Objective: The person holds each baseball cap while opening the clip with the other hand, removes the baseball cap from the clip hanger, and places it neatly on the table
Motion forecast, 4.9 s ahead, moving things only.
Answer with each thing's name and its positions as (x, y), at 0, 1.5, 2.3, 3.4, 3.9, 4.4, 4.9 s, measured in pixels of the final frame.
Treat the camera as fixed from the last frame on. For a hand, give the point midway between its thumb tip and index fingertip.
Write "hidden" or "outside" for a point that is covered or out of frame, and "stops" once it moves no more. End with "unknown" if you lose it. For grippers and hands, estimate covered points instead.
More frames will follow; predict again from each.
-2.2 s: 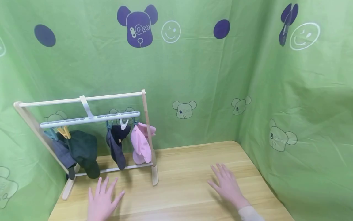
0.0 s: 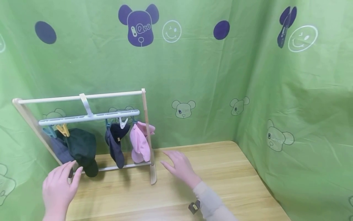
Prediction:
left hand: (89, 164) (69, 140) (69, 130) (64, 112) (64, 103) (68, 97) (66, 97)
right hand: (171, 155) (147, 135) (138, 125) unknown

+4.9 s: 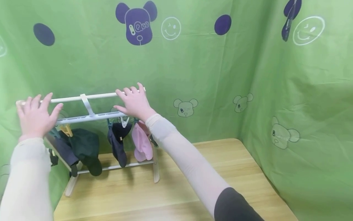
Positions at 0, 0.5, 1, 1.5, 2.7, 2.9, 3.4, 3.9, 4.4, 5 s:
wooden rack with white rails: (98, 136) (98, 135) (98, 135) (99, 135) (107, 135) (109, 135) (115, 134) (122, 133) (130, 132) (137, 131)
pale blue clip hanger: (92, 117) (93, 116) (93, 116) (93, 117) (102, 116) (104, 116) (110, 116) (117, 115) (126, 113) (134, 113)
dark gray baseball cap: (67, 152) (68, 150) (68, 151) (68, 151) (76, 152) (78, 152) (84, 152) (92, 152) (101, 152) (108, 151)
left hand: (67, 98) (67, 96) (68, 96) (68, 97) (78, 98) (80, 98) (87, 96) (96, 95) (106, 93) (114, 92)
right hand: (125, 99) (126, 98) (127, 97) (127, 98) (138, 96) (140, 95) (147, 94) (154, 93) (164, 92) (173, 90)

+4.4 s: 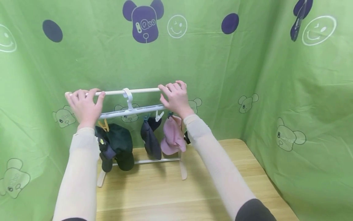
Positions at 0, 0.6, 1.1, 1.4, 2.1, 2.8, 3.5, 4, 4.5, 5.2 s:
wooden rack with white rails: (135, 130) (142, 129) (149, 129) (153, 129) (162, 127) (168, 127) (173, 126) stops
pale blue clip hanger: (131, 111) (139, 111) (146, 110) (151, 110) (159, 109) (166, 109) (171, 108) stops
dark gray baseball cap: (106, 149) (113, 148) (121, 147) (125, 147) (134, 147) (140, 147) stops
left hand: (111, 91) (120, 90) (127, 90) (132, 89) (141, 89) (148, 88) (154, 88) (154, 89) stops
right hand: (169, 90) (178, 89) (185, 89) (190, 88) (199, 87) (206, 86) (211, 86) (210, 87) stops

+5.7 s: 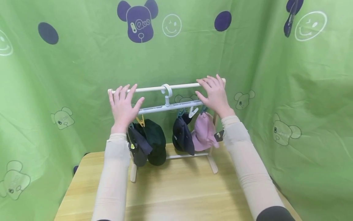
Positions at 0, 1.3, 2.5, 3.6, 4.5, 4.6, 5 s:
left hand: (149, 91) (141, 111) (140, 134) (147, 139) (147, 144) (146, 145) (144, 147)
right hand: (205, 87) (208, 96) (187, 114) (165, 122) (154, 128) (153, 129) (148, 133)

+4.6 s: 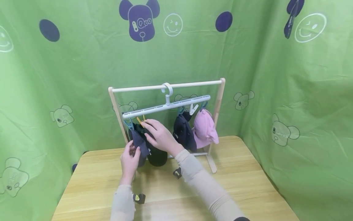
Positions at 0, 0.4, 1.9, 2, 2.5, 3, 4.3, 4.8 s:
dark gray baseball cap: (140, 145) (138, 147) (132, 149) (132, 149) (132, 150) stops
left hand: (146, 143) (144, 146) (138, 151) (138, 151) (139, 151) (141, 152) (138, 155) (135, 154)
right hand: (153, 128) (148, 131) (141, 127) (141, 127) (139, 126) (134, 127) (136, 130) (137, 131)

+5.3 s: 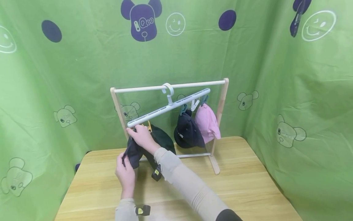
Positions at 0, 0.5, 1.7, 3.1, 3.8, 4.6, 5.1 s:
dark gray baseball cap: (133, 153) (133, 153) (133, 154) (131, 156) (130, 156) (129, 157) (127, 157)
left hand: (136, 153) (135, 153) (135, 154) (133, 156) (131, 158) (129, 159) (127, 159)

